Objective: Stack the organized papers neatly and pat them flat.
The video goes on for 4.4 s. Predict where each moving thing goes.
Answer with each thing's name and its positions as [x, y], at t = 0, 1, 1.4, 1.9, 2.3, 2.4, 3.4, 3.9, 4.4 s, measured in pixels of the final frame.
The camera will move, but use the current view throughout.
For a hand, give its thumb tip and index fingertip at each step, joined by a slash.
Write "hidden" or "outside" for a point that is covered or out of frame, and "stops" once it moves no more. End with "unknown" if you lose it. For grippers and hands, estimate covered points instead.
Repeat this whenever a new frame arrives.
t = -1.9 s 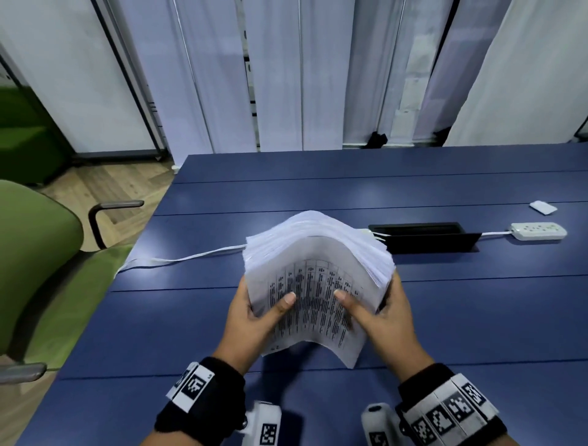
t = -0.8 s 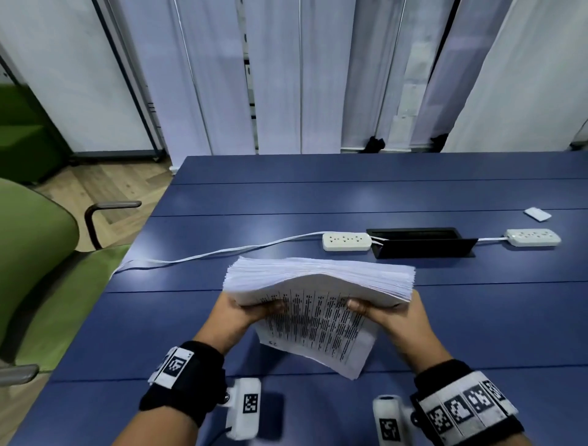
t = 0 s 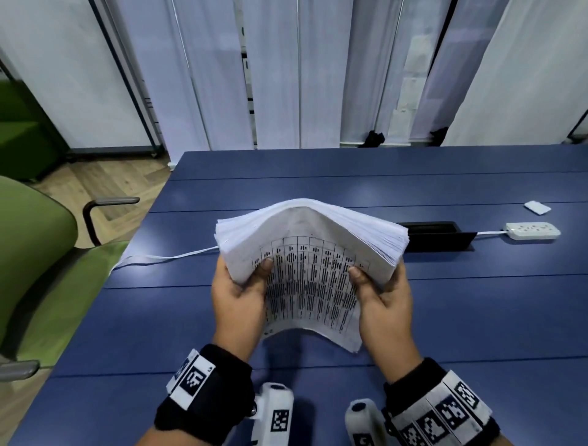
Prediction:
stack of printed white papers: [311, 269] [308, 284] [308, 290] [309, 288] [311, 292] [309, 291] [315, 287] [315, 281] [317, 290]
left hand: [268, 264]/[255, 246] [278, 284]/[263, 257] [265, 247]/[255, 230] [257, 236]/[259, 237] [249, 236]/[248, 236] [251, 237]/[253, 238] [286, 296]/[264, 268] [281, 299]/[261, 270] [280, 305]/[259, 278]
right hand: [350, 271]/[367, 251] [333, 297]/[395, 250] [359, 272]/[376, 242] [356, 276]/[368, 251] [354, 277]/[369, 248] [351, 279]/[367, 251] [354, 290]/[364, 268] [356, 292]/[373, 261] [354, 303]/[362, 285]

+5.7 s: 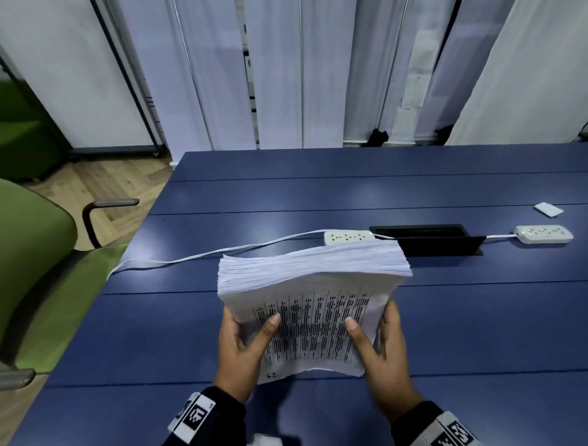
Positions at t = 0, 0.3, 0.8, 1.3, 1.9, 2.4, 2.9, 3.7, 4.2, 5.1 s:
stack of printed white papers: [314, 307] [315, 306] [316, 294] [309, 296] [306, 304] [294, 303] [298, 299] [293, 327] [295, 328] [298, 330]
left hand: [282, 318]/[256, 290] [283, 320]/[260, 297] [273, 308]/[252, 282] [270, 320]/[264, 299] [259, 334]/[266, 309] [217, 354]/[209, 329] [218, 319]/[217, 305] [242, 352]/[230, 326] [240, 356]/[229, 331] [224, 354]/[225, 336]
right hand: [350, 322]/[371, 280] [356, 313]/[368, 286] [369, 300]/[372, 286] [348, 308]/[355, 295] [324, 270]/[306, 255] [372, 267]/[382, 250] [372, 302]/[382, 285] [364, 336]/[377, 299] [362, 323]/[371, 294] [361, 333]/[377, 318]

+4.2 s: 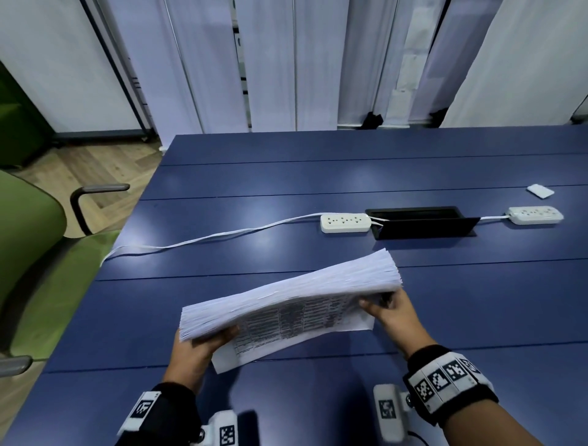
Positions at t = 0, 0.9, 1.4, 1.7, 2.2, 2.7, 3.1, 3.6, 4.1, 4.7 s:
stack of printed white papers: [294, 309] [297, 311] [290, 280] [288, 314] [273, 318] [281, 267] [301, 283] [304, 308] [299, 261] [297, 285]
left hand: [240, 337]/[228, 313] [224, 336]/[224, 318] [204, 317]/[204, 290] [210, 334]/[209, 316] [209, 336]/[211, 318] [217, 284]/[223, 274] [241, 287]/[241, 271] [254, 299]/[251, 281] [248, 264]/[236, 251] [265, 273]/[235, 244]
right hand: [360, 303]/[369, 275] [359, 313]/[374, 298] [373, 287]/[377, 274] [362, 303]/[374, 283] [283, 296]/[267, 284] [331, 265]/[331, 240] [336, 282]/[356, 260] [351, 292]/[353, 279] [354, 272]/[358, 257] [339, 263]/[363, 218]

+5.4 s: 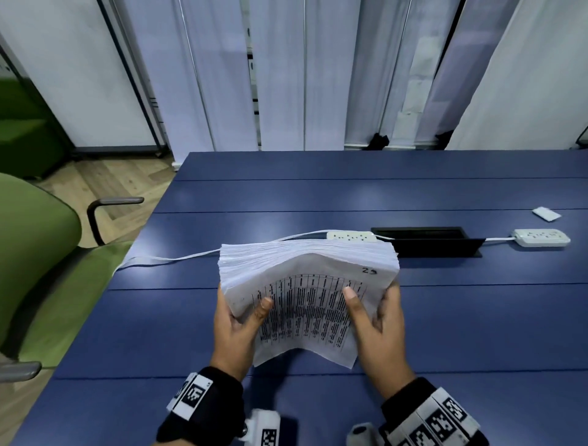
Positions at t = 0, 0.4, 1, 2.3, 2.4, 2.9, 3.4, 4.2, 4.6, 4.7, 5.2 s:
stack of printed white papers: [308, 296] [308, 294] [308, 288] [310, 277] [314, 279] [310, 287] [311, 303] [318, 299] [317, 306] [311, 309] [305, 314]
left hand: [276, 302]/[251, 275] [273, 298]/[254, 278] [275, 301]/[252, 275] [283, 304]/[265, 278] [289, 307]/[269, 284] [283, 305]/[273, 270] [285, 317]/[276, 294] [294, 304]/[292, 294] [227, 328]/[211, 308] [226, 324]/[216, 301] [249, 326]/[237, 305]
right hand: [346, 291]/[367, 262] [351, 293]/[401, 251] [358, 289]/[392, 252] [332, 296]/[362, 263] [335, 293]/[363, 265] [345, 288]/[356, 275] [344, 304]/[344, 284] [334, 282]/[313, 252] [375, 287]/[373, 267] [375, 296]/[375, 282] [358, 314]/[366, 294]

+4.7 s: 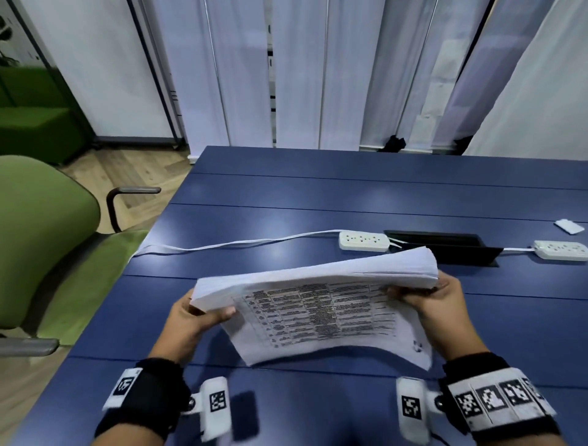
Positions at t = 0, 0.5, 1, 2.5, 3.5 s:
stack of printed white papers: [323, 306] [316, 311] [312, 312] [325, 274] [330, 320]
left hand: [239, 315]/[229, 292] [261, 319]/[249, 298] [260, 324]/[252, 302] [274, 289]/[275, 283] [299, 306]/[284, 315]
right hand: [389, 297]/[390, 284] [371, 315]/[378, 296] [350, 308]/[344, 258] [366, 291]/[367, 282] [361, 310]/[376, 314]

